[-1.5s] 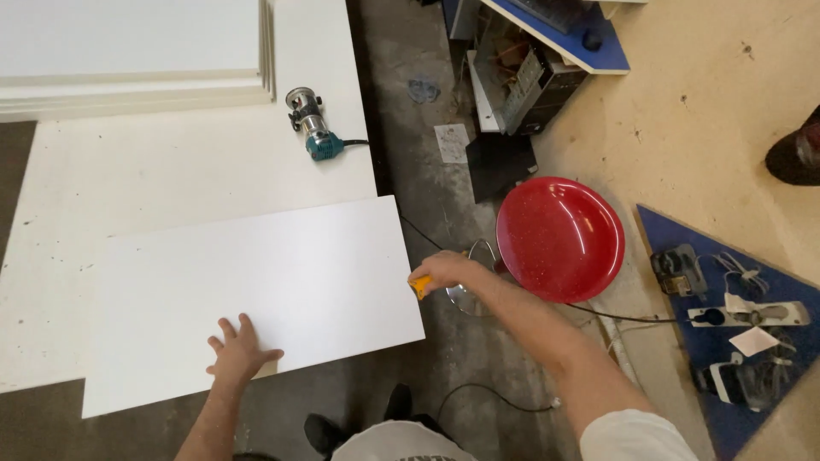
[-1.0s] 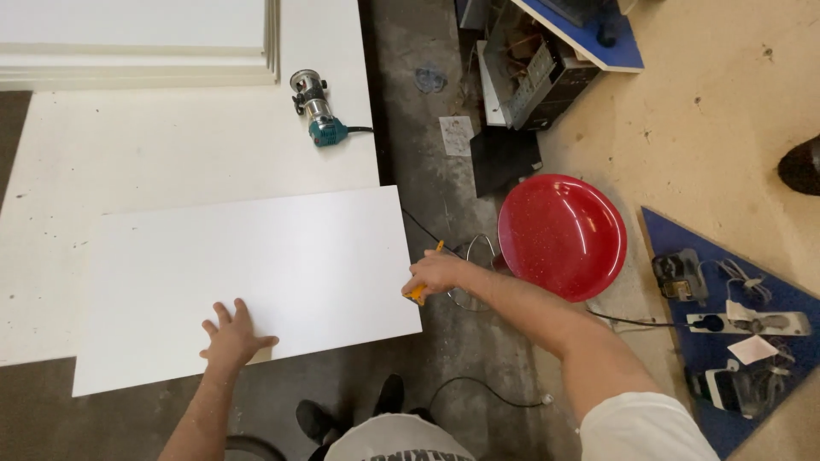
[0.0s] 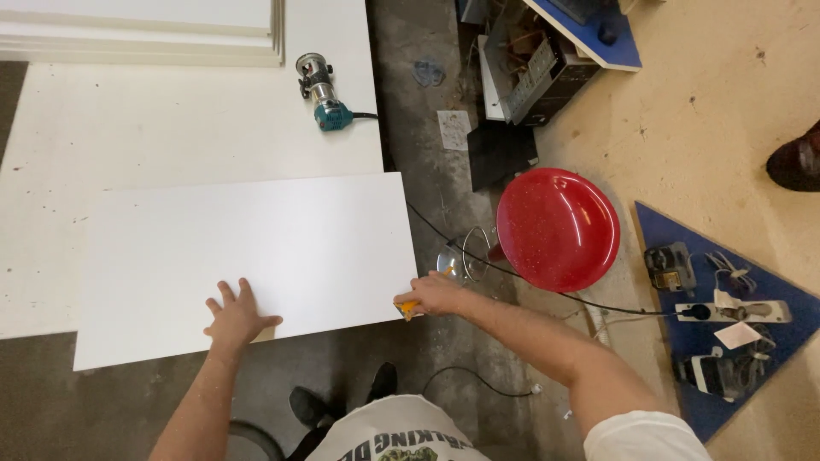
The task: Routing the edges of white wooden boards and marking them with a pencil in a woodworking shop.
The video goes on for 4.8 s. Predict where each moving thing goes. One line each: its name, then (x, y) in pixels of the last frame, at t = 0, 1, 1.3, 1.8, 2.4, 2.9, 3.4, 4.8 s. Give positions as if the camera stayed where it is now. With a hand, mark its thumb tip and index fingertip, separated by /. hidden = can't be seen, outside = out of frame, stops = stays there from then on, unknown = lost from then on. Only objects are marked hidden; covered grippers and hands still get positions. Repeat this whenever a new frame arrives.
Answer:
yellow hand scraper: (409, 307) (317, 318) (291, 319) (246, 327) (197, 337) (130, 352) (97, 359) (235, 369)
left hand: (282, 319)/(242, 282) (114, 352)/(88, 345) (85, 366)/(85, 354) (66, 377)/(74, 360) (65, 383)/(69, 362) (35, 382)/(63, 366) (42, 388)/(70, 368) (171, 371)/(126, 339)
right hand: (411, 314)/(390, 301) (315, 328)/(296, 312) (290, 329)/(272, 313) (245, 336)/(227, 322) (193, 346)/(177, 331) (122, 362)/(120, 345) (90, 372)/(98, 352) (225, 379)/(237, 355)

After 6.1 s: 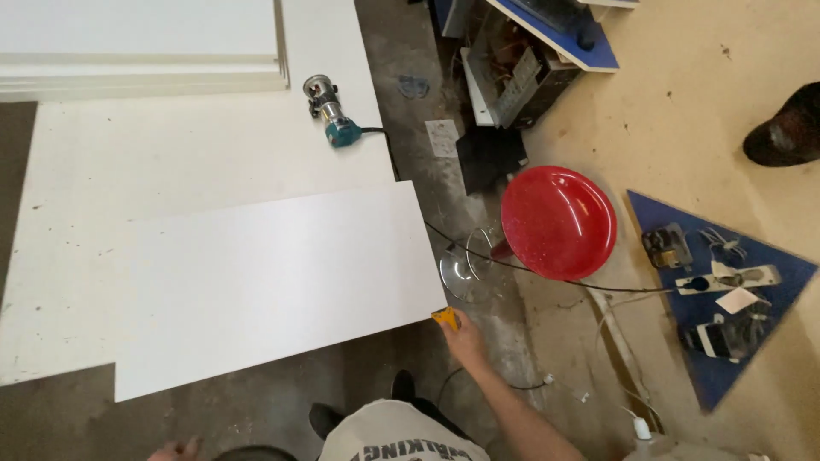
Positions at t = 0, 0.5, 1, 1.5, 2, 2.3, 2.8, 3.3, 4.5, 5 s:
yellow hand scraper: (447, 319) (435, 263) (413, 189) (306, 197) (177, 211) (136, 214) (126, 262) (139, 332) stops
left hand: (193, 430)/(186, 455) (219, 365)/(156, 368) (270, 367)/(209, 369) (301, 363)/(248, 361) (307, 363)/(259, 353) (304, 356)/(261, 350) (296, 357)/(258, 350) (294, 365)/(252, 352) (292, 366)/(245, 352) (290, 366)/(244, 352)
right hand: (443, 322)/(450, 312) (432, 263)/(438, 259) (412, 191)/(410, 184) (305, 203)/(301, 193) (174, 219)/(171, 208) (135, 226)/(130, 214) (120, 264)/(117, 271) (134, 331)/(125, 340) (142, 338)/(130, 338) (144, 345)/(133, 346)

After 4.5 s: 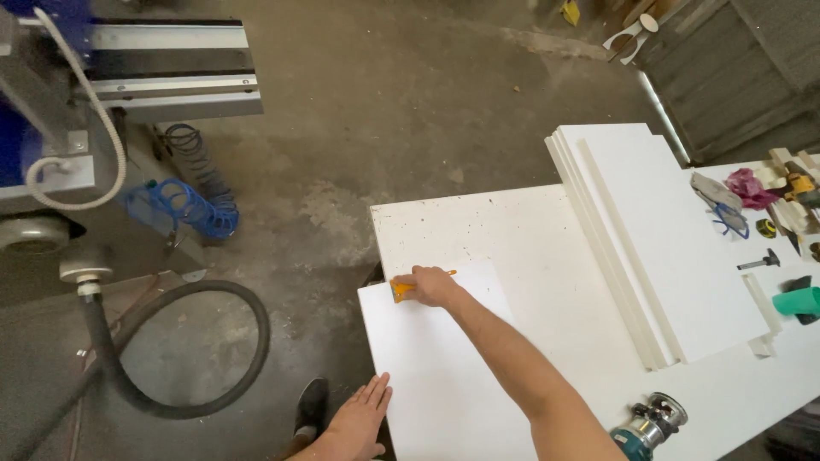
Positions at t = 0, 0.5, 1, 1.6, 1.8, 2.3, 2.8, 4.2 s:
yellow hand scraper: (404, 289) (401, 290) (396, 292) (380, 296) (389, 292) (509, 410) (528, 437) (527, 438)
left hand: (382, 449)/(391, 388) (383, 449)/(392, 388) (384, 450)/(392, 388) (382, 450)/(391, 389) (382, 451)/(391, 389) (440, 396)/(452, 358) (352, 307)/(339, 282) (368, 316)/(367, 288)
right hand: (400, 295)/(397, 280) (394, 296)/(390, 283) (389, 301)/(387, 285) (379, 301)/(374, 287) (382, 299)/(379, 284) (500, 407)/(510, 400) (523, 438)/(523, 430) (527, 440)/(527, 431)

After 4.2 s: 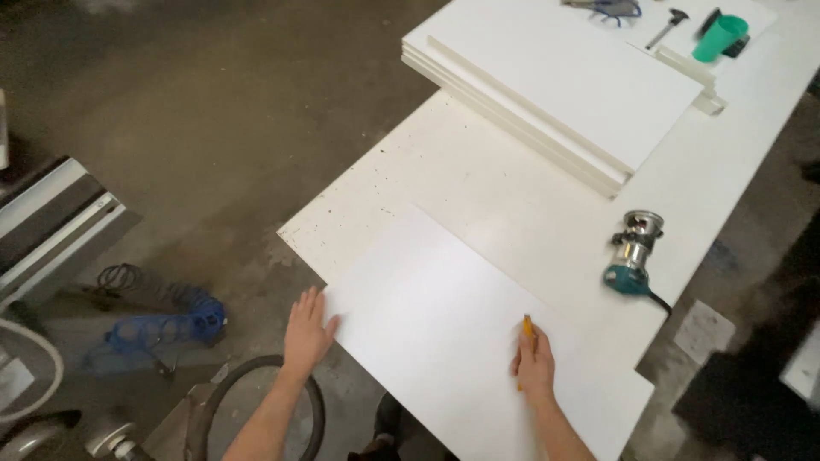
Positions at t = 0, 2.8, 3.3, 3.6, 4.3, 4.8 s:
yellow hand scraper: (528, 329) outside outside outside (600, 416) (600, 425)
left hand: (336, 319)/(321, 297) outside (543, 456)/(532, 399) outside outside (486, 433)/(487, 421)
right hand: (525, 331)/(527, 323) outside outside outside (601, 428)/(610, 412) (601, 433)/(599, 431)

